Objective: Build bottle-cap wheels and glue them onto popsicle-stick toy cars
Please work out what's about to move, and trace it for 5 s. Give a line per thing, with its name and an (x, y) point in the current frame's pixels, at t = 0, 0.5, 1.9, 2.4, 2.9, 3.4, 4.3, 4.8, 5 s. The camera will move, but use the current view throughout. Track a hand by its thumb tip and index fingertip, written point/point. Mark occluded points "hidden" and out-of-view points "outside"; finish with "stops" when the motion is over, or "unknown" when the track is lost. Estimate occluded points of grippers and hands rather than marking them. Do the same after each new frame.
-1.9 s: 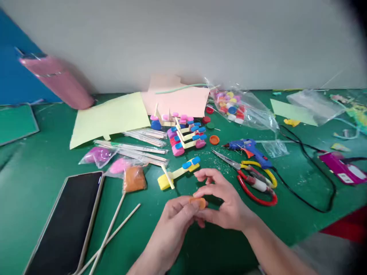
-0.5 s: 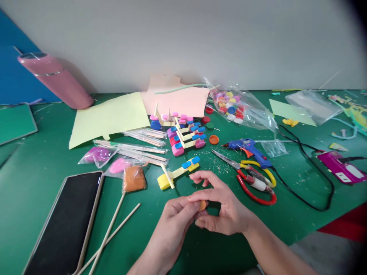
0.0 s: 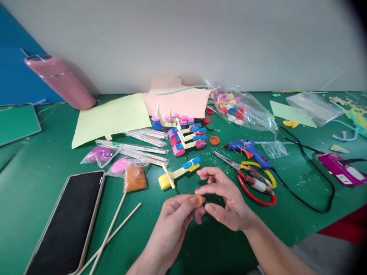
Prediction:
small piece of orange clay: (198, 201) (199, 204) (200, 206) (199, 205) (199, 204) (198, 207) (194, 204) (191, 203) (190, 201)
left hand: (199, 198)/(205, 204) (201, 201)/(207, 209) (203, 200)/(204, 210) (204, 202)/(203, 209) (202, 201)/(204, 204) (202, 201)/(203, 210) (195, 195)/(195, 205) (193, 196)/(193, 203) (190, 193)/(190, 203)
right hand: (208, 209)/(196, 195) (212, 212)/(194, 199) (205, 212)/(194, 198) (204, 200)/(194, 196) (204, 201)/(192, 195) (202, 207)/(191, 198) (205, 205)/(192, 194) (202, 209)/(192, 196) (203, 207)/(191, 195)

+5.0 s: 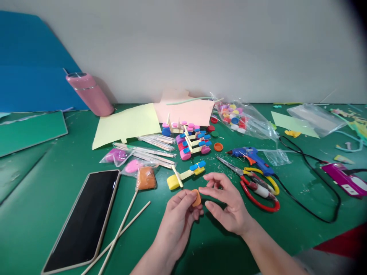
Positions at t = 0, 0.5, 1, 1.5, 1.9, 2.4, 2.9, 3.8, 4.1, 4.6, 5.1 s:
small piece of orange clay: (197, 199) (196, 199) (200, 201) (207, 198) (204, 193) (204, 192) (205, 193) (206, 198) stops
left hand: (197, 191)/(197, 200) (198, 190)/(198, 198) (201, 193)/(201, 200) (203, 195)/(208, 198) (199, 193)/(207, 193) (199, 192)/(207, 191) (201, 190)/(209, 195) (201, 193)/(209, 195) (202, 193)/(208, 199) (199, 193)/(206, 196) (200, 193)/(205, 200)
right hand: (208, 205)/(198, 192) (210, 208)/(198, 199) (197, 214)/(194, 187) (201, 209)/(201, 186) (207, 202)/(204, 197) (208, 197)/(203, 195) (208, 200)/(202, 198) (205, 203)/(203, 194) (207, 201)/(202, 199) (207, 204)/(205, 198) (209, 203)/(203, 203)

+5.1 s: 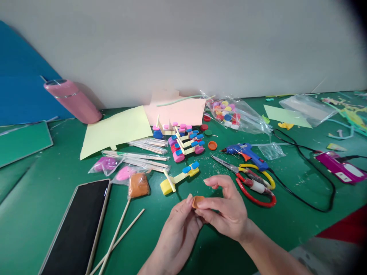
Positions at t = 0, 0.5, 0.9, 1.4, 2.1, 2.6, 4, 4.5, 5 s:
left hand: (193, 197)/(199, 205) (193, 197)/(198, 204) (194, 197)/(203, 204) (199, 200)/(201, 192) (199, 204)/(205, 196) (198, 204)/(206, 195) (197, 203)/(200, 193) (194, 196)/(193, 198) (199, 197)/(197, 199)
right hand: (203, 207)/(197, 207) (201, 210)/(197, 207) (206, 205)/(197, 202) (204, 195)/(203, 197) (202, 200)/(194, 195) stops

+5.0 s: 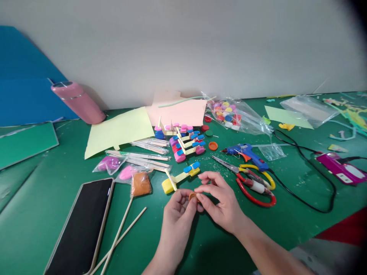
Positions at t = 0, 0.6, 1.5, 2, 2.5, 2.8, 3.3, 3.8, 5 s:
small piece of orange clay: (193, 197) (194, 198) (195, 198) (195, 197) (195, 198) (196, 200) (201, 204) (204, 206) (198, 202)
left hand: (200, 196)/(197, 197) (202, 199)/(200, 199) (202, 200)/(202, 199) (199, 197)/(199, 198) (195, 196)/(194, 200) (194, 196)/(193, 200) (200, 199)/(205, 208) (203, 203)/(206, 214) (197, 198)/(199, 205)
right hand: (202, 197)/(196, 192) (201, 197)/(195, 193) (200, 199)/(192, 193) (199, 199)/(194, 190) (199, 202)/(192, 189) (196, 208)/(191, 196) (196, 213)/(191, 200) (198, 217)/(192, 203) (202, 206)/(197, 196)

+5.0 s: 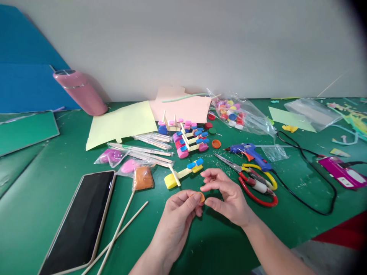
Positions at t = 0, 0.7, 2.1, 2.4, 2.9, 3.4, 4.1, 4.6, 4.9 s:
small piece of orange clay: (201, 198) (195, 195) (192, 193) (195, 193) (199, 194) (206, 202) (198, 194) (192, 195) (193, 195)
left hand: (200, 194)/(202, 201) (199, 192)/(200, 200) (196, 197)/(198, 198) (200, 196)/(202, 197) (198, 193)/(200, 199) (206, 199)/(208, 207) (199, 192)/(200, 200) (196, 198)/(198, 199) (197, 198)/(198, 200)
right hand: (206, 202)/(201, 192) (207, 192)/(202, 193) (198, 194)/(198, 195) (202, 191)/(201, 194) (209, 190)/(202, 191) (207, 197)/(204, 199) (206, 197)/(204, 198) (207, 203)/(196, 198) (207, 204)/(196, 196)

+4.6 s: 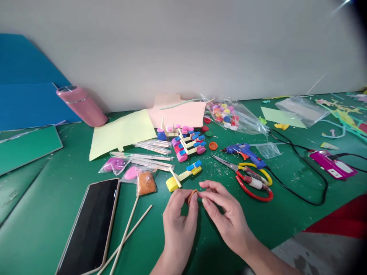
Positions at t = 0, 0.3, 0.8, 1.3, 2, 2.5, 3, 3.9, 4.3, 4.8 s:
small piece of orange clay: (193, 195) (193, 195) (195, 192) (198, 193) (199, 194) (200, 195) (201, 196) (201, 196) (204, 199) (203, 201)
left hand: (196, 197)/(198, 198) (197, 197)/(198, 200) (195, 191)/(197, 197) (200, 195)/(201, 198) (202, 198)/(206, 197) (203, 198)/(207, 199) (202, 198)/(206, 198) (205, 198)/(207, 195) (204, 196)/(207, 196) (205, 198)/(208, 198)
right hand: (206, 202)/(196, 198) (206, 202)/(197, 196) (206, 211)/(196, 195) (203, 198)/(201, 194) (206, 195)/(201, 191) (206, 194)/(202, 192) (212, 191)/(203, 190) (206, 193)/(201, 194) (211, 195)/(201, 191) (211, 199)/(200, 196)

